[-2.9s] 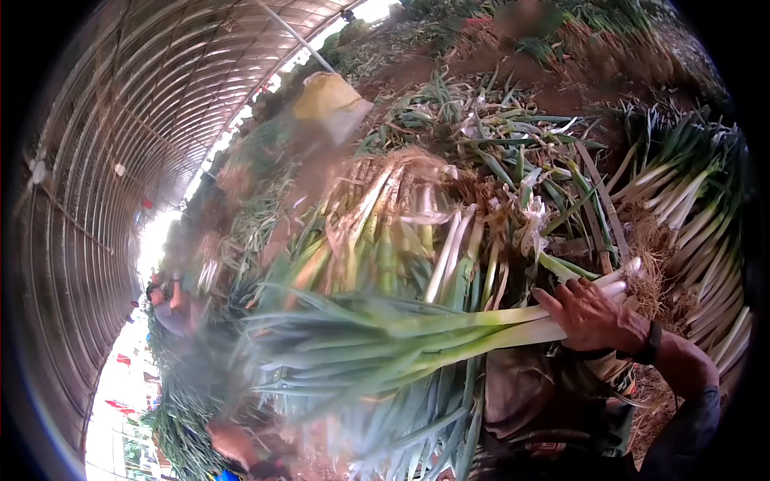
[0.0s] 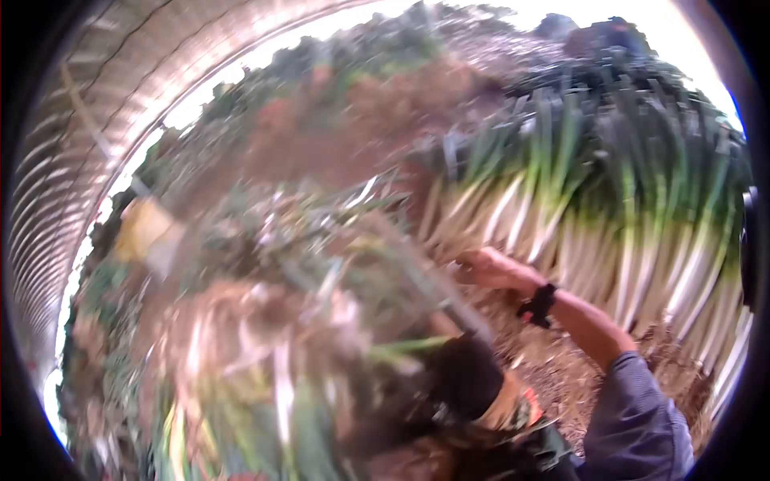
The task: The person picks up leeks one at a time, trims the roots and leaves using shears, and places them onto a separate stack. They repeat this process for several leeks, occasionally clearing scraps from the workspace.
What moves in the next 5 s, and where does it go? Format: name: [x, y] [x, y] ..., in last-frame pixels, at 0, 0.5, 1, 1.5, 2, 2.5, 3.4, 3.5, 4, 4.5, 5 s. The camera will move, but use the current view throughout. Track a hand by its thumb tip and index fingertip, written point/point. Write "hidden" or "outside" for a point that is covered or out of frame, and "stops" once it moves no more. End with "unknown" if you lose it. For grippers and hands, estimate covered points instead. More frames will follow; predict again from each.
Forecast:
bunch of peeled leeks: [285, 433] [285, 433] [285, 433] [285, 433] [285, 433] [285, 433] [302, 425] [302, 426] [299, 422] [319, 418] [322, 454]
dark trimming tool: hidden hidden hidden [341, 375] [337, 367] hidden hidden hidden [335, 380] [325, 392] hidden
left hand: [267, 480]/[255, 477] [326, 444]/[321, 440] [338, 404]/[332, 404] [350, 405]/[344, 399] [350, 393]/[334, 390] [339, 395]/[330, 391] [305, 410]/[281, 396] [309, 414]/[282, 397] [306, 411]/[299, 401] [337, 413]/[318, 397] [337, 449]/[309, 427]
right hand: [459, 279]/[459, 268] [387, 399]/[381, 392] [381, 398]/[379, 390] [341, 380]/[347, 378] [351, 375]/[345, 369] [338, 379]/[337, 372] [335, 382]/[334, 376] [334, 382]/[332, 377] [339, 389]/[332, 383] [331, 405]/[323, 389] [303, 325]/[298, 317]

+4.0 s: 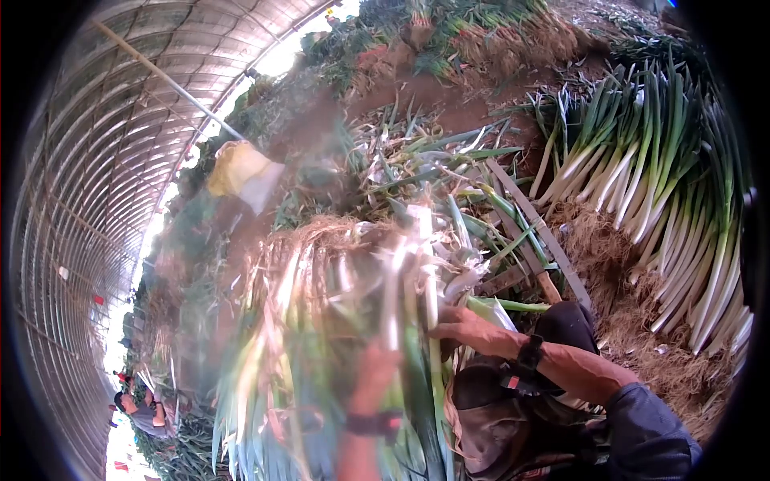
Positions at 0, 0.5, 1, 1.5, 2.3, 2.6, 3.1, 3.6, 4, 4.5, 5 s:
bunch of peeled leeks: [390, 367] [411, 366] [405, 404] [386, 454] [383, 449] [373, 449] [377, 443] [358, 406] [381, 377] [400, 380] [390, 393]
dark trimming tool: [438, 327] [424, 339] hidden hidden hidden hidden hidden hidden [389, 348] hidden hidden
strip of pale leek skin: hidden hidden [396, 263] [449, 224] [393, 227] [366, 211] hidden hidden hidden hidden hidden
left hand: [399, 355]/[393, 344] [430, 362]/[413, 343] [421, 400]/[399, 373] [403, 466]/[395, 452] [390, 466]/[374, 441] [375, 476]/[371, 443] [387, 446]/[387, 436] [375, 395]/[375, 406] [407, 374]/[399, 364] [418, 373]/[390, 361] [413, 391]/[395, 372]
right hand: [440, 337]/[433, 330] [428, 353]/[423, 335] [415, 266]/[410, 257] [452, 196]/[455, 201] [393, 214]/[398, 217] [405, 195]/[379, 167] [438, 308]/[446, 307] [390, 342]/[397, 342] [383, 362]/[399, 348] [380, 289]/[364, 274] [374, 185]/[364, 196]

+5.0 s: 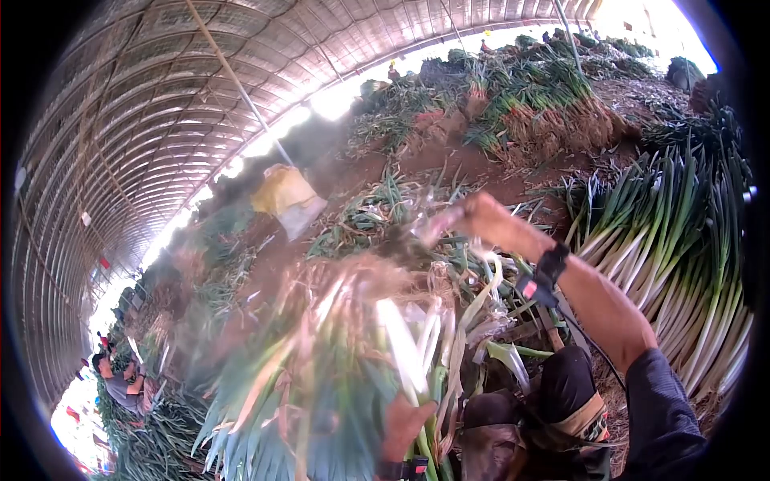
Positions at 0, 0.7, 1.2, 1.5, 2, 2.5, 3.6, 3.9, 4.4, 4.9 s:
bunch of peeled leeks: [419, 397] [411, 407] [378, 425] [332, 401] [186, 369] [134, 297] [244, 274] [228, 281] [247, 285] [141, 268]
left hand: [435, 403]/[420, 387] [437, 412]/[415, 402] [401, 424]/[394, 416] [354, 399]/[347, 393] [144, 314]/[144, 313] [66, 216]/[64, 222] [176, 214]/[153, 214] [162, 214]/[141, 213] [179, 221]/[158, 218] [57, 186]/[41, 208]
right hand: [452, 225]/[443, 231] [439, 320]/[433, 310] [457, 321]/[449, 315] [411, 451]/[404, 445] [478, 334]/[479, 330] [388, 380]/[368, 360] [347, 371]/[349, 364] [403, 398]/[393, 382] [377, 364]/[375, 349] [483, 367]/[476, 361]

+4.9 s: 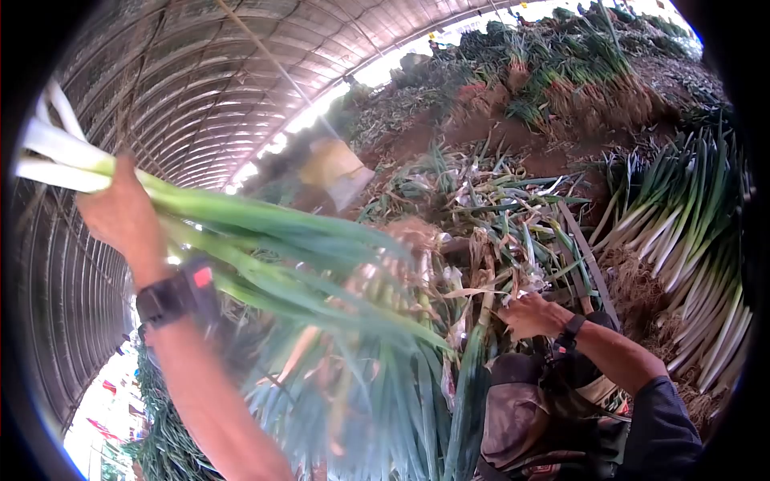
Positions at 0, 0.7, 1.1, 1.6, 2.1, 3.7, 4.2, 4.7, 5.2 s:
bunch of peeled leeks: [205, 222] [439, 323] [442, 348] [445, 348] [450, 351] [670, 208] stops
dark trimming tool: hidden hidden hidden hidden hidden hidden hidden [533, 339] [536, 322]
clump of leaf scraps: hidden hidden hidden hidden hidden hidden [530, 295] [529, 285] [499, 271]
left hand: [128, 152]/[106, 174] [504, 300]/[507, 278] [445, 335]/[429, 318] [414, 361]/[399, 349] [428, 343]/[413, 346] unknown
right hand: [516, 324]/[510, 317] [548, 287]/[527, 260] [555, 297]/[546, 284] [554, 305]/[545, 293] [555, 318]/[547, 306] unknown

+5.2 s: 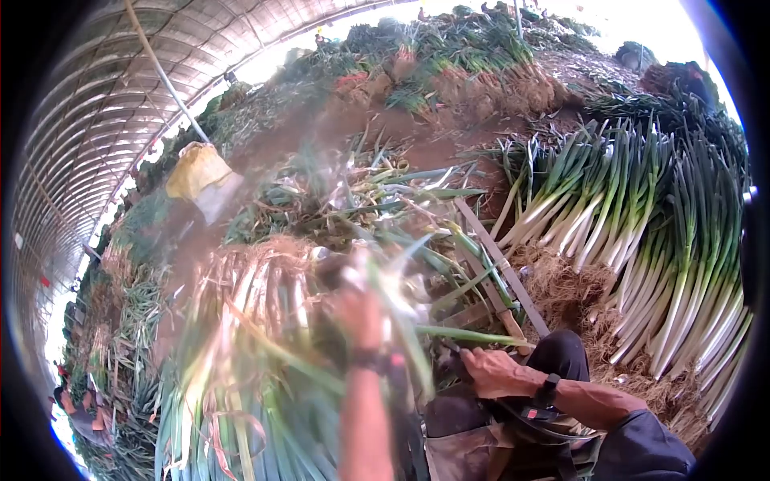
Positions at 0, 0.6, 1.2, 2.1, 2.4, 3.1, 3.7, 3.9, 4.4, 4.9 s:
dark trimming tool: [455, 358] [438, 358] [451, 379] [403, 309] [422, 325] [450, 397] [427, 348] [412, 330] [419, 329] [440, 356]
clump of leaf scraps: [395, 301] [410, 236] hidden hidden hidden hidden hidden hidden hidden hidden
left hand: [378, 285]/[364, 281] [382, 379]/[369, 369] [411, 376]/[390, 368] [408, 373]/[392, 370] [404, 374]/[391, 368] [381, 374]/[379, 368] [382, 374]/[380, 366] [392, 369]/[381, 371] [402, 363]/[388, 369] [386, 380]/[371, 373]
right hand: [471, 382]/[464, 351] [453, 383]/[445, 360] [467, 411]/[466, 377] [419, 329]/[422, 313] [436, 348]/[433, 322] [471, 420]/[463, 391] [435, 370]/[443, 348] [430, 353]/[435, 332] [430, 356]/[440, 335] [441, 384]/[439, 336]

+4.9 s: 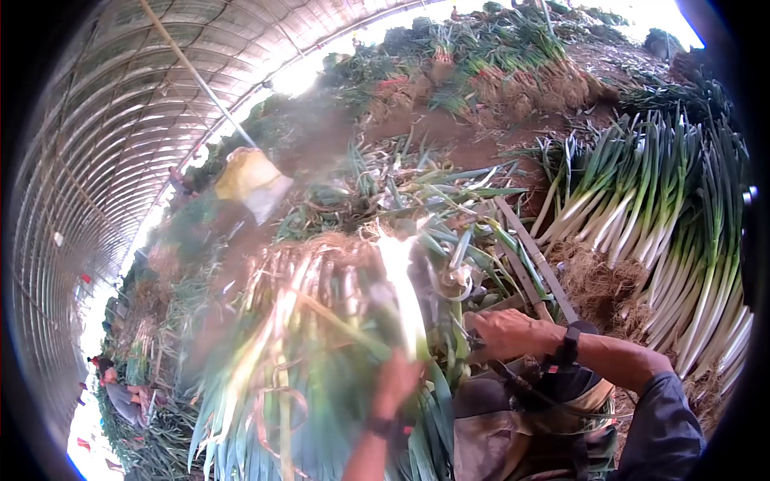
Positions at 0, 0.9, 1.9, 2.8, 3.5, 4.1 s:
single thick leek: [416, 351] [397, 422] [387, 444] [312, 415] [233, 383] [274, 358]
left hand: [424, 362]/[411, 356] [400, 439]/[401, 416] [401, 448]/[382, 434] [332, 417]/[328, 406] [231, 362]/[234, 356] [284, 346]/[280, 339]
right hand: [472, 363]/[473, 320] [409, 336]/[406, 272] [384, 334]/[350, 318] [365, 448]/[363, 427] [397, 458]/[376, 448] [383, 454]/[382, 441]

